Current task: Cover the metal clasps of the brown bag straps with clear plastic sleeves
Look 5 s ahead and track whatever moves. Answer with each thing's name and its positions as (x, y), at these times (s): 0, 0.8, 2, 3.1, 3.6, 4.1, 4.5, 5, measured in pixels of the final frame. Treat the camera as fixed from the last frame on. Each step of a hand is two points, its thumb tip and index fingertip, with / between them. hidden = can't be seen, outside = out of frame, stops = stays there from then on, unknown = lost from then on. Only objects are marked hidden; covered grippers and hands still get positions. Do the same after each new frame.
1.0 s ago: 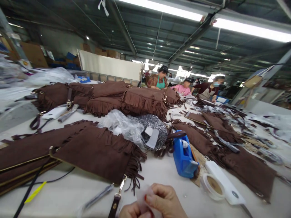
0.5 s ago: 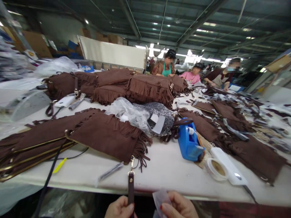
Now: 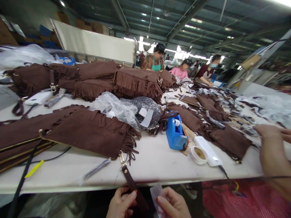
brown strap with metal clasp: (131, 183) (143, 175) (142, 175) (139, 182) (135, 181) (137, 183) stops
clear plastic sleeve: (158, 199) (166, 203) (164, 200) (149, 199) (138, 193) (139, 188) (137, 186) (137, 183)
left hand: (135, 187)/(132, 189) (151, 175)/(148, 179) (150, 175)/(148, 181) (135, 168)/(137, 177) (130, 163)/(130, 167) (122, 155)/(128, 163) (127, 159)/(126, 164) (119, 166)/(125, 156)
right hand: (160, 199)/(161, 205) (167, 206)/(171, 210) (165, 199)/(167, 208) (152, 201)/(152, 206) (134, 185)/(137, 189) (132, 176)/(136, 180) (125, 166)/(131, 171) (127, 164)/(133, 167)

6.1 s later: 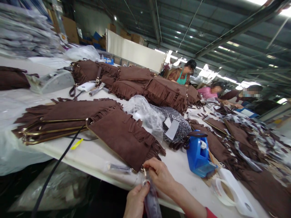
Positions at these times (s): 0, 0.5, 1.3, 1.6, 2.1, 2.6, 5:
left hand: (150, 182)/(151, 189) (150, 176)/(150, 180) (151, 178)/(151, 179) (151, 179)/(151, 176) (150, 173)/(150, 176) (150, 175)/(149, 173) unknown
right hand: (152, 171)/(144, 170) (151, 171)/(143, 174) (146, 168)/(144, 171) (147, 171)/(146, 171) (147, 164)/(147, 165) (148, 170)/(148, 171) (213, 158)/(210, 164)

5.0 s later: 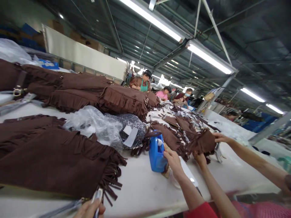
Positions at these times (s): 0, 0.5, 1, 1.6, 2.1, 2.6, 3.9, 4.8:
brown strap with metal clasp: hidden hidden hidden outside outside outside (114, 213) outside
clear plastic sleeve: hidden hidden hidden outside outside outside (114, 213) outside
piece of clear tape: hidden (166, 159) (159, 173) (93, 201) (100, 202) (102, 203) hidden hidden
plastic-sleeved zipper pull: (59, 210) (59, 210) (59, 210) (59, 210) (59, 210) (59, 210) (58, 193) (57, 209)
right hand: (165, 152)/(164, 158) (169, 161)/(168, 165) (162, 168)/(162, 172) (93, 205)/(102, 203) (102, 198)/(108, 191) (104, 199)/(107, 197) (100, 199)/(104, 194) (99, 201)/(102, 197)

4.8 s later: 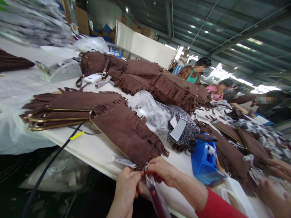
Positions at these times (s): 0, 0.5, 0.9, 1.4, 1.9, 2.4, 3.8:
brown strap with metal clasp: (156, 196) (149, 196) (144, 192) (143, 195) (143, 190) (143, 193) (152, 195)
clear plastic sleeve: (156, 196) (149, 196) (144, 192) (144, 192) (144, 189) (144, 192) (152, 195)
left hand: (141, 173)/(141, 172) (148, 177)/(143, 170) (151, 178)/(147, 169) (150, 177)/(144, 163) (151, 176)/(145, 171) (151, 177)/(149, 174) (146, 178)/(148, 173)
right hand: (147, 174)/(150, 172) (145, 172)/(149, 176) (149, 169)/(152, 177) (158, 174)/(153, 171) (151, 175)/(150, 171) (153, 176)/(149, 174) (149, 172)/(149, 177)

